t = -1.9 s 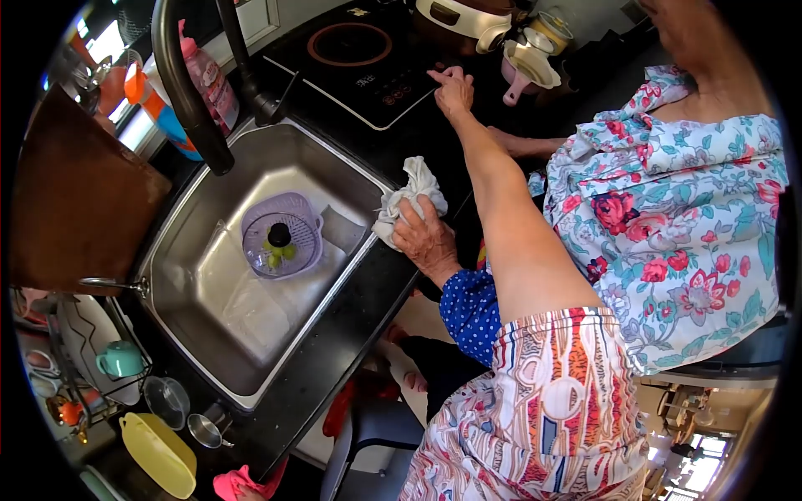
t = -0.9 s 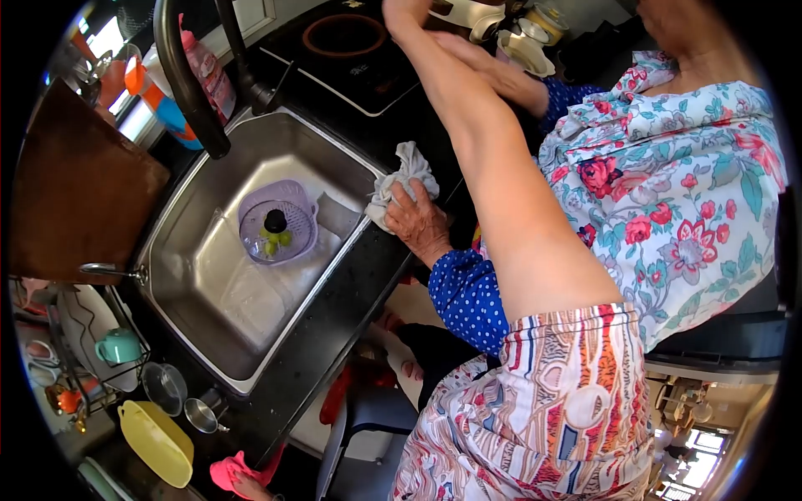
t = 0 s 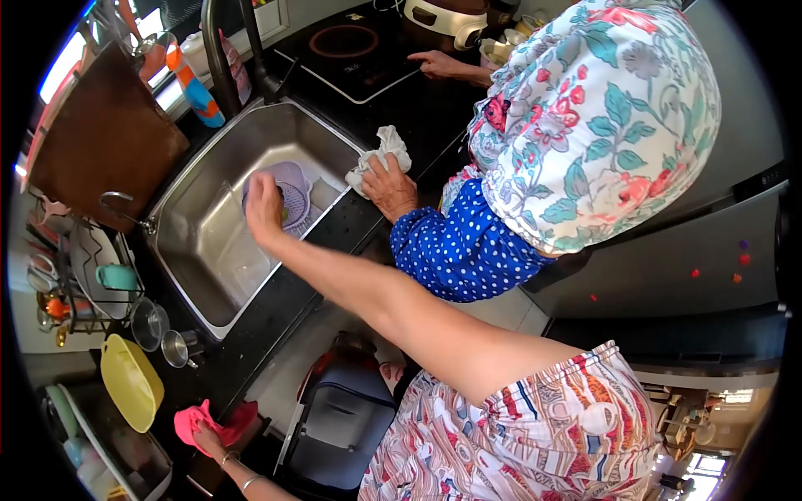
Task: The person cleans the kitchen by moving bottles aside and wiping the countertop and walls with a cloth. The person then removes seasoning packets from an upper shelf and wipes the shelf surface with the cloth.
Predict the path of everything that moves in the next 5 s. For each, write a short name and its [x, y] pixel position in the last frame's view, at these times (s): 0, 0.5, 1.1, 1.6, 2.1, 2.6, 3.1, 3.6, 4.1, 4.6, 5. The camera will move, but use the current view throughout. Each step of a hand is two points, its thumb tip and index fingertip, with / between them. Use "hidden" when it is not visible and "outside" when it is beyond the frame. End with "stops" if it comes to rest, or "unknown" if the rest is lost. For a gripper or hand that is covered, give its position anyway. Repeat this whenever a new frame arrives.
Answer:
right hand: [253, 180]/[255, 179] [274, 296]/[271, 286] [276, 301]/[273, 292] [270, 298]/[269, 288] [271, 299]/[270, 290] [270, 299]/[270, 290] [213, 246]/[211, 236] [347, 82]/[358, 74] [395, 81]/[398, 68] [388, 83]/[386, 68] [388, 84]/[385, 71]

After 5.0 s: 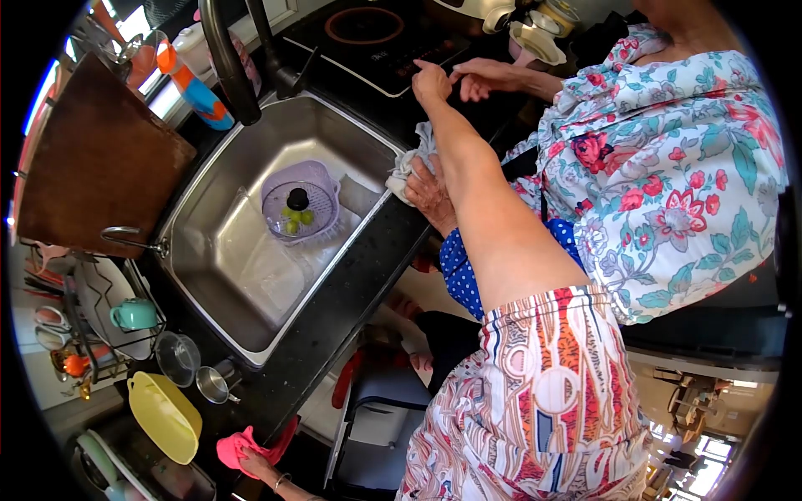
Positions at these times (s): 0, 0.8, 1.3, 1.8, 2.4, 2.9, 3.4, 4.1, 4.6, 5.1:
pink cloth: [241, 448] [240, 444] [240, 445] [242, 447] [240, 445] [242, 447] outside outside outside outside
left hand: [241, 442]/[235, 441] [237, 440]/[237, 440] [238, 440]/[236, 438] [240, 439]/[236, 438] [236, 438]/[231, 436] [236, 439]/[232, 437] outside outside outside outside
right hand: [421, 73]/[416, 58] [239, 266]/[240, 265] [310, 357]/[304, 348] [312, 359]/[307, 352] [313, 359]/[306, 353] [311, 368]/[305, 357] [370, 382]/[364, 378] [379, 483]/[374, 482] outside [275, 470]/[259, 465]

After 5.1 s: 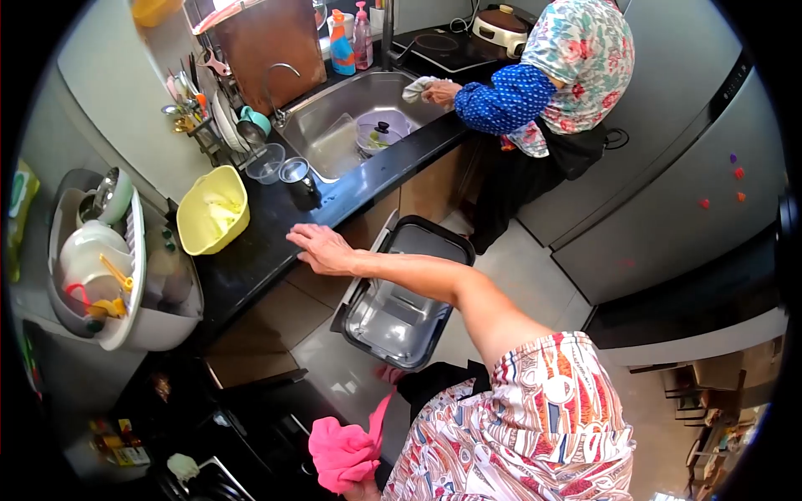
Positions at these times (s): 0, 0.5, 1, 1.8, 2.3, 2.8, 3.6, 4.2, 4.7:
pink cloth: [345, 451] [308, 426] [278, 429] [230, 476] [187, 428] [179, 403] [178, 389] [150, 408] [133, 402]
small brown seasoning packet: [160, 386] [160, 386] [160, 386] [160, 386] [160, 386] [161, 382] [185, 443] [211, 461] [207, 461]
left hand: [355, 443]/[354, 438] [317, 426]/[323, 422] [286, 433]/[300, 431] [222, 488]/[239, 467] [192, 428]/[188, 414] [169, 399]/[153, 385] [183, 453]/[176, 450] [216, 467]/[205, 463] [214, 464]/[201, 459]

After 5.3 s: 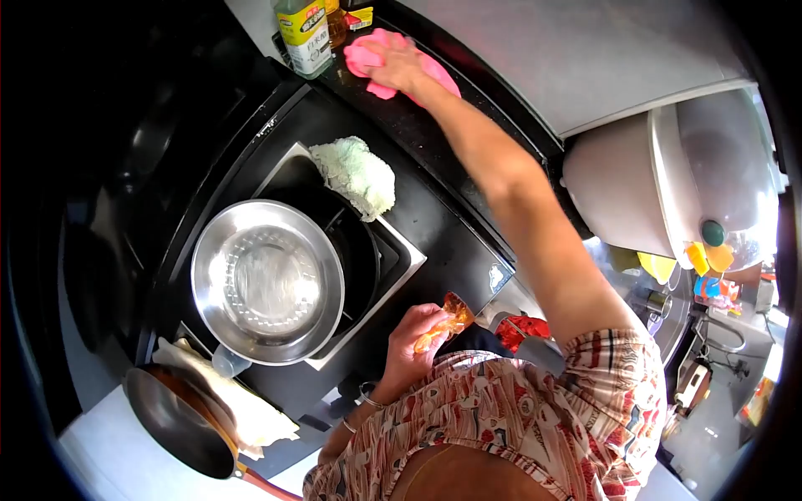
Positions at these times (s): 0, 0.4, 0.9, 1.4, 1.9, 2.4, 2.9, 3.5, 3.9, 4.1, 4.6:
pink cloth: [388, 63] [396, 96] [414, 92] [399, 58] [519, 157] [524, 212] [522, 209] [518, 205] [399, 206] [336, 149] [175, 241]
small brown seasoning packet: [449, 319] [457, 319] [463, 320] [458, 267] [453, 108] [468, 79] [469, 88] stops
pale green rag: [356, 175] [356, 175] [356, 175] [356, 175] [356, 175] [356, 175] [344, 164] [299, 171] [412, 344] [423, 349] [392, 369]
left hand: [448, 333]/[450, 313] [453, 333]/[456, 313] [461, 334]/[464, 315] [460, 280]/[462, 260] [463, 110]/[458, 97] [476, 91]/[453, 60] [409, 205]/[393, 170] [333, 195]/[298, 168] [420, 368]/[410, 339] [429, 370]/[420, 342] [401, 392]/[388, 369]
right hand: [358, 70]/[358, 43] [381, 119]/[352, 102] [422, 108]/[391, 78] [419, 83]/[404, 56] [525, 195]/[525, 161] [525, 253]/[522, 219] [527, 245]/[523, 213] [527, 239]/[526, 207] [424, 232]/[387, 206] [359, 173]/[326, 145] [191, 227]/[160, 237]

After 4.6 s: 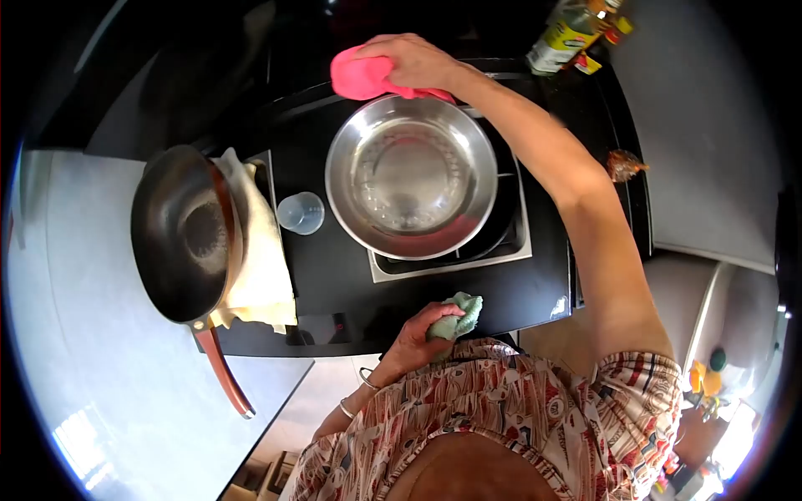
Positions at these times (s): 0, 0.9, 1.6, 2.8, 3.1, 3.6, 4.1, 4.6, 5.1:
pink cloth: [366, 73] [396, 93] [536, 189] [557, 280] [548, 271] [546, 269] [546, 270] [550, 275] [552, 275]
pale green rag: [456, 317] [465, 307] [515, 177] [530, 140] [530, 140] [530, 140] [530, 140] [530, 140] hidden
round stainless steel dish: [411, 177] [411, 177] [411, 177] [411, 177] [411, 177] [417, 178] [438, 120] [463, 147] [590, 163]
left hand: [451, 341]/[461, 313] [461, 334]/[470, 300] [572, 224]/[577, 185] [549, 284]/[546, 254] [453, 277]/[457, 261] [399, 231]/[406, 234] [380, 186]/[388, 195] [406, 196]/[407, 199] [550, 181]/[551, 187]
right hand: [392, 76]/[355, 58] [438, 88]/[404, 95] [547, 209]/[543, 206] [527, 312]/[551, 285] [528, 315]/[554, 284] [530, 316]/[555, 286] stops

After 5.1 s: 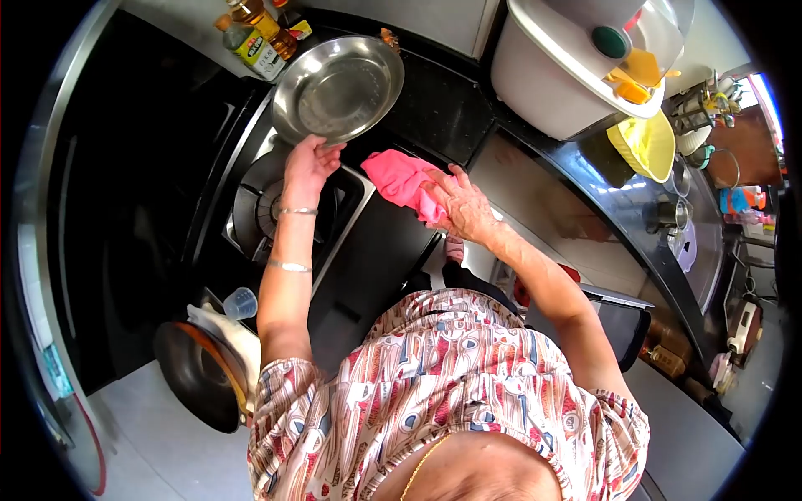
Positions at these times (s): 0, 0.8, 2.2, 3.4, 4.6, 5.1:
pink cloth: [406, 182] [412, 184] outside outside outside outside
round stainless steel dish: [337, 90] [326, 78] [326, 70] stops
left hand: [322, 136]/[330, 137] [310, 103]/[328, 118] outside outside outside outside
right hand: [433, 224]/[425, 185] [436, 205]/[432, 180] [469, 160]/[463, 138] [535, 176]/[538, 143] [542, 174]/[537, 146] [542, 169]/[533, 142]

